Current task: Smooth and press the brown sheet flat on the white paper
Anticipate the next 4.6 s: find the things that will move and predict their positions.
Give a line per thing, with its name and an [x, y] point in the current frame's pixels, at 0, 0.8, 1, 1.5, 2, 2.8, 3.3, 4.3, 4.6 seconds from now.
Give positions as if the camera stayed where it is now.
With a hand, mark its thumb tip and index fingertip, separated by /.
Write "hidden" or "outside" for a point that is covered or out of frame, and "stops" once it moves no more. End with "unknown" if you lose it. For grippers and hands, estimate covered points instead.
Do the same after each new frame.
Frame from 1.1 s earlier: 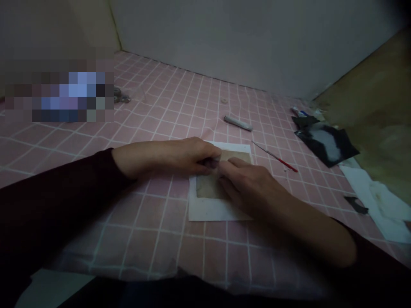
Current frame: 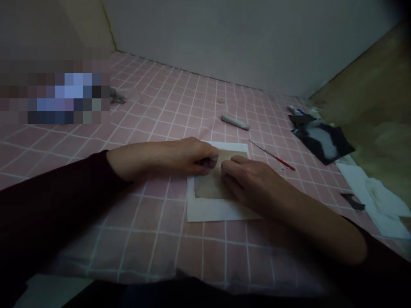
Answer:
right hand: [221, 178]/[217, 182] [220, 178]/[217, 182] [214, 178]/[209, 183] [222, 186]/[220, 192] [219, 179]/[213, 183] [219, 177]/[215, 180] [214, 179]/[208, 184] [220, 176]/[215, 180] [219, 176]/[214, 179]

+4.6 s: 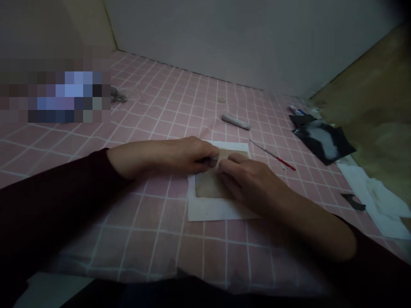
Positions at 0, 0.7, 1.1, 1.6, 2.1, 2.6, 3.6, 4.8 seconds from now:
left hand: [208, 166]/[206, 169] [206, 167]/[206, 169] [206, 165]/[210, 170] [207, 166]/[205, 169] [207, 166]/[211, 170] [205, 165]/[210, 170] [214, 167]/[216, 171] [211, 167]/[219, 172]
right hand: [220, 176]/[215, 178] [215, 174]/[210, 181] [217, 174]/[213, 178] [222, 174]/[220, 181] [219, 172]/[214, 177] [215, 174]/[211, 179] [226, 173]/[220, 167] [225, 167]/[224, 164]

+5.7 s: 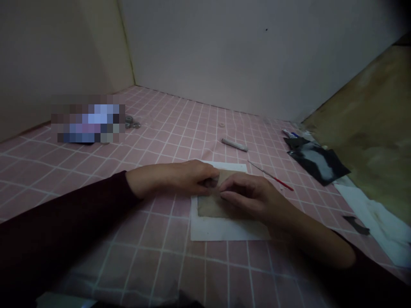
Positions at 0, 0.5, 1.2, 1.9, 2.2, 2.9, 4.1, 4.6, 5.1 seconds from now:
left hand: [211, 192]/[209, 191] [211, 195]/[208, 191] [211, 201]/[211, 192] stops
right hand: [225, 196]/[225, 199] [224, 204]/[224, 207] [234, 200]/[233, 205] [237, 206]/[237, 212] [234, 204]/[233, 208] [230, 203]/[229, 207] [231, 201]/[228, 207] [235, 199]/[234, 204] [239, 197]/[235, 201]

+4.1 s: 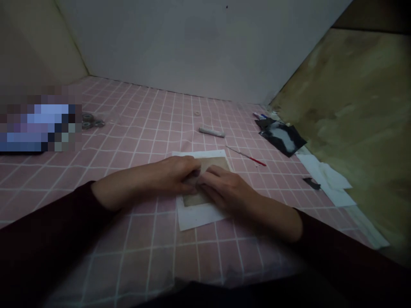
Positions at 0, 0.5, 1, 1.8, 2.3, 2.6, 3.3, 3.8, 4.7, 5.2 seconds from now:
right hand: [214, 187]/[212, 192] [217, 184]/[216, 189] [221, 181]/[218, 186] [222, 181]/[221, 186] [219, 181]/[217, 185] [220, 180]/[217, 184] [212, 181]/[211, 185] [221, 179]/[221, 181] [216, 178]/[213, 182] [214, 178]/[211, 180]

